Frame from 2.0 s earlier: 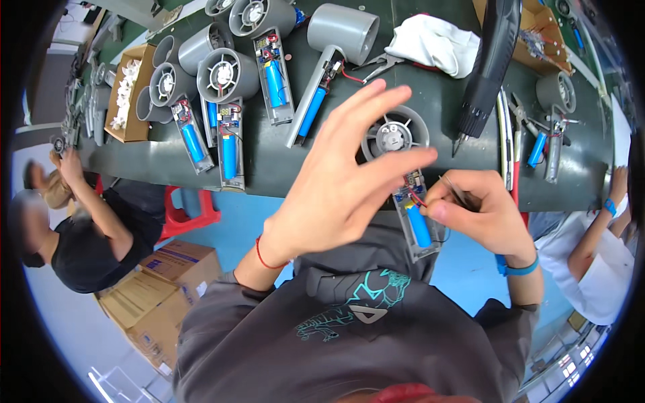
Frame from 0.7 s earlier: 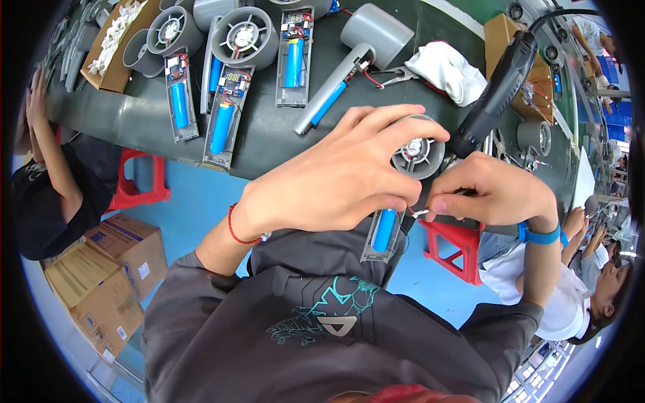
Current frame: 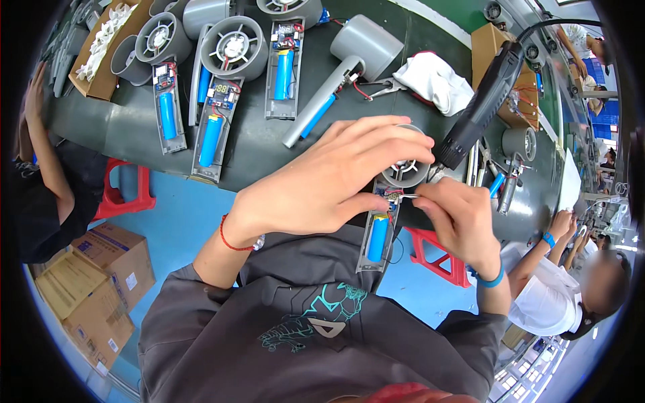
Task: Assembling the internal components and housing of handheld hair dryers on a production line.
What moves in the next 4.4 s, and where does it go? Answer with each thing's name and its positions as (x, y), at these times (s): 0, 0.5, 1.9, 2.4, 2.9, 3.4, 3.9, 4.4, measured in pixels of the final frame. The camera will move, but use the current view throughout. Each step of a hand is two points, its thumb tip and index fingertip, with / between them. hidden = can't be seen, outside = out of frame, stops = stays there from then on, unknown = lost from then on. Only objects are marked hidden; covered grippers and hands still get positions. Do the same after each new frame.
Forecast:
gray handheld dryer housing with blue battery: (390, 193) (388, 193) (385, 193) (390, 184) (392, 184) (394, 174) (389, 168) (384, 174)
black corded electric screwdriver: (484, 106) (484, 106) (484, 106) (484, 106) (484, 106) (480, 95) (587, 199) (569, 214)
black metal tweezers: (423, 198) (418, 199) (487, 158) (495, 159) (504, 159) stops
left hand: (384, 207)/(424, 164) (378, 205)/(418, 173) (386, 203)/(415, 172) (384, 180)/(425, 149) (377, 183)/(422, 153) (392, 192)/(388, 118) (389, 191)/(403, 131) (372, 201)/(401, 131)
right hand: (422, 203)/(422, 197) (405, 204)/(416, 193) (478, 176)/(482, 165) (441, 186)/(464, 164) (402, 184)/(406, 170) (467, 86)/(490, 73) unknown

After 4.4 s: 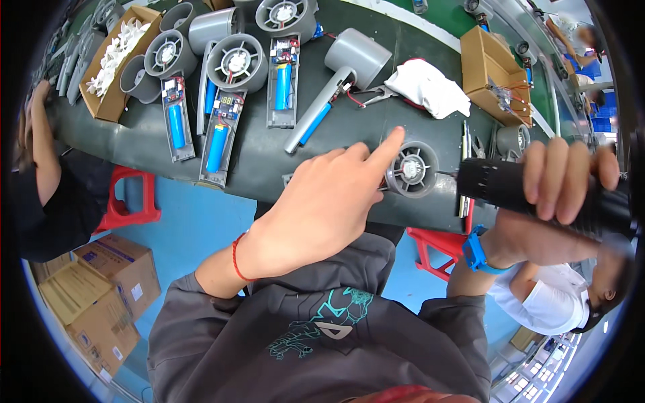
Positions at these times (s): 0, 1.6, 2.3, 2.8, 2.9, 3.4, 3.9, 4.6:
gray handheld dryer housing with blue battery: (378, 176) (124, 223) (365, 187) (374, 202) (376, 201) (370, 203) (365, 207) (374, 217)
black corded electric screwdriver: (549, 191) (474, 108) stops
thin metal pin tool: hidden hidden hidden (456, 204) (453, 199) (446, 205) (427, 205) (431, 222)
left hand: (368, 202)/(392, 134) (80, 262)/(89, 229) (333, 136)/(405, 169) (356, 183)/(402, 184) (353, 191)/(401, 191) (340, 182)/(386, 184) (341, 184)/(387, 192) (361, 198)/(394, 186)
right hand: (623, 236)/(602, 172) (490, 132)/(498, 110) (542, 223)/(541, 210) (456, 220)/(442, 198) (457, 217)/(442, 195) (452, 222)/(444, 195) (462, 228)/(443, 193) (445, 229)/(435, 183)

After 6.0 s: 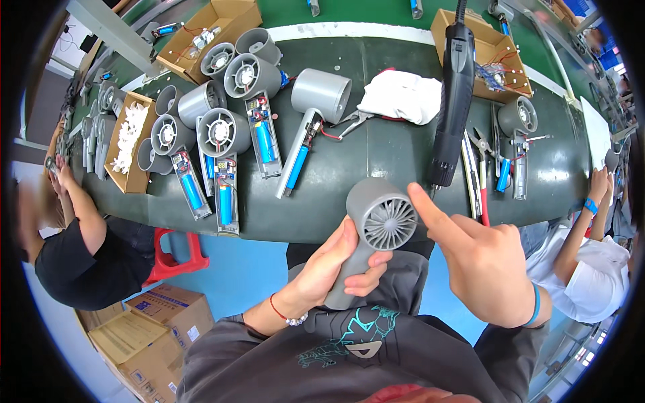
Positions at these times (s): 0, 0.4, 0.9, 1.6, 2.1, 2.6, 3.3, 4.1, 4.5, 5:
gray handheld dryer housing with blue battery: (368, 237) (362, 239) (357, 217) (378, 193) (365, 175) (387, 188) (391, 193) (390, 199) (395, 199) (398, 190)
black metal tweezers: (496, 141) (496, 141) (496, 141) hidden hidden (508, 206) (492, 200) (496, 217) (503, 182) (493, 186)
left hand: (342, 215)/(390, 225) (336, 219)/(384, 222) (324, 192)/(375, 200) (350, 165)/(395, 181) (343, 149)/(378, 155) (359, 157)/(402, 204) (360, 160)/(414, 199) (363, 158)/(392, 232) (365, 155)/(398, 220) (386, 161)/(422, 177)
right hand: (452, 241)/(419, 193) (439, 242)/(414, 192) (496, 222)/(480, 192) (491, 148)/(498, 134) (527, 156)/(516, 122) (503, 206)/(491, 183) (440, 188)/(452, 171) (438, 201)/(443, 181) (467, 184)/(470, 164) (438, 178)/(454, 159)

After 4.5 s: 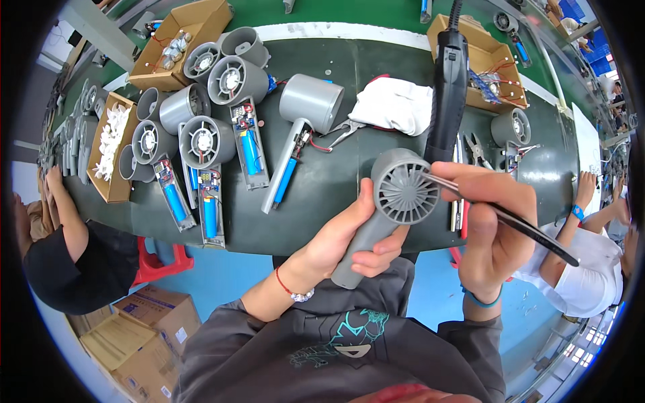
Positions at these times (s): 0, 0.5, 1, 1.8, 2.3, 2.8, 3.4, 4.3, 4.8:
gray handheld dryer housing with blue battery: (386, 215) (389, 205) (389, 204) (390, 206) (390, 207) (389, 213) (386, 212) (376, 194) (373, 196)
black metal tweezers: (501, 213) (492, 213) (505, 189) (504, 187) (504, 189) (502, 204) (511, 200) (518, 198) (519, 198)
left hand: (355, 168)/(388, 235) (378, 176)/(414, 191) (386, 180)/(412, 183) (381, 175)/(416, 197) (373, 173)/(416, 194) (362, 176)/(408, 227) (359, 175)/(402, 229) (353, 191)/(389, 177) (354, 197)/(386, 180)
right hand: (465, 211)/(467, 188) (433, 198)/(451, 181) (460, 182)/(459, 166) (475, 177)/(470, 162) (515, 189)/(496, 163) (461, 201)/(457, 175) (464, 197)/(456, 182) (528, 207)/(521, 186) (527, 205)/(519, 183)

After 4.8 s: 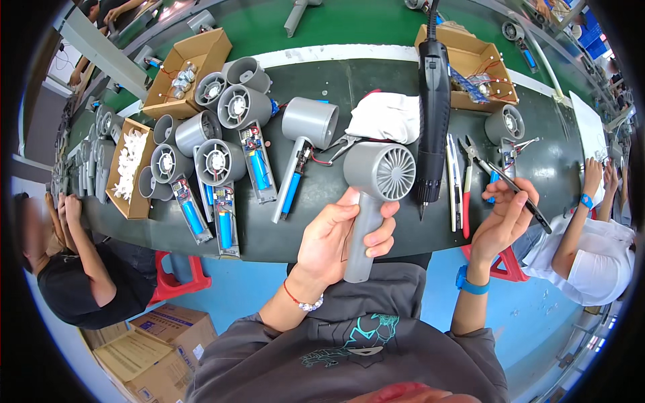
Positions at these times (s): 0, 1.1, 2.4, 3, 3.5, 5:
gray handheld dryer housing with blue battery: (371, 201) (380, 202) (379, 209) (382, 210) (382, 210) (359, 226)
black metal tweezers: (517, 191) (461, 131) (482, 119) (462, 107) (451, 103) (477, 179)
left hand: (353, 203)/(382, 187) (364, 205)/(389, 172) (360, 208)/(393, 186) (362, 207)/(396, 184) (365, 208)/(398, 183) (334, 221)/(371, 218)
right hand: (526, 197)/(517, 177) (428, 146)/(434, 150) (462, 124)/(445, 143) (435, 134)/(436, 146) (433, 120)/(431, 139) (497, 183)/(491, 165)

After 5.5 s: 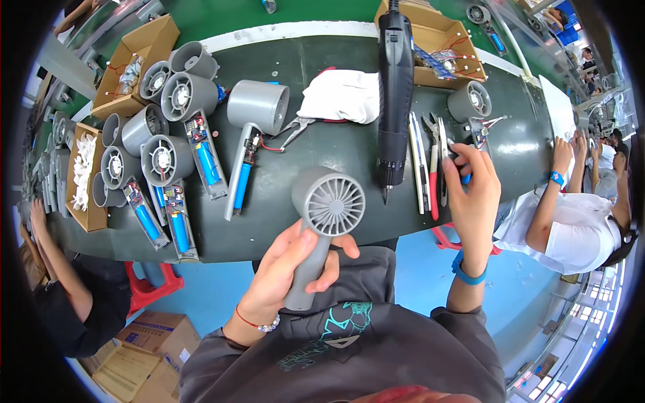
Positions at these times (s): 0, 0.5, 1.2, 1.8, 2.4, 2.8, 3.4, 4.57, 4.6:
gray handheld dryer housing with blue battery: (317, 232) (319, 238) (333, 232) (330, 233) (337, 240) (349, 250) (339, 248) (344, 255) (344, 254)
thin metal pin tool: hidden hidden (493, 122) (395, 217) (390, 232) (403, 244) (399, 237) (390, 252) (389, 251)
left hand: (308, 226)/(342, 225) (287, 246)/(336, 222) (295, 212)/(360, 220) (300, 214)/(353, 226) (312, 229)/(361, 233) (325, 237)/(367, 241) (309, 228)/(362, 241) (324, 245)/(360, 233) (324, 245)/(360, 231)
right hand: (452, 164)/(460, 150) (450, 167)/(454, 155) (493, 129)/(498, 122) (428, 236)/(403, 206) (401, 244)/(388, 202) (421, 250)/(397, 209) (418, 249)/(392, 208) (403, 250)/(380, 202) (403, 249)/(380, 203)

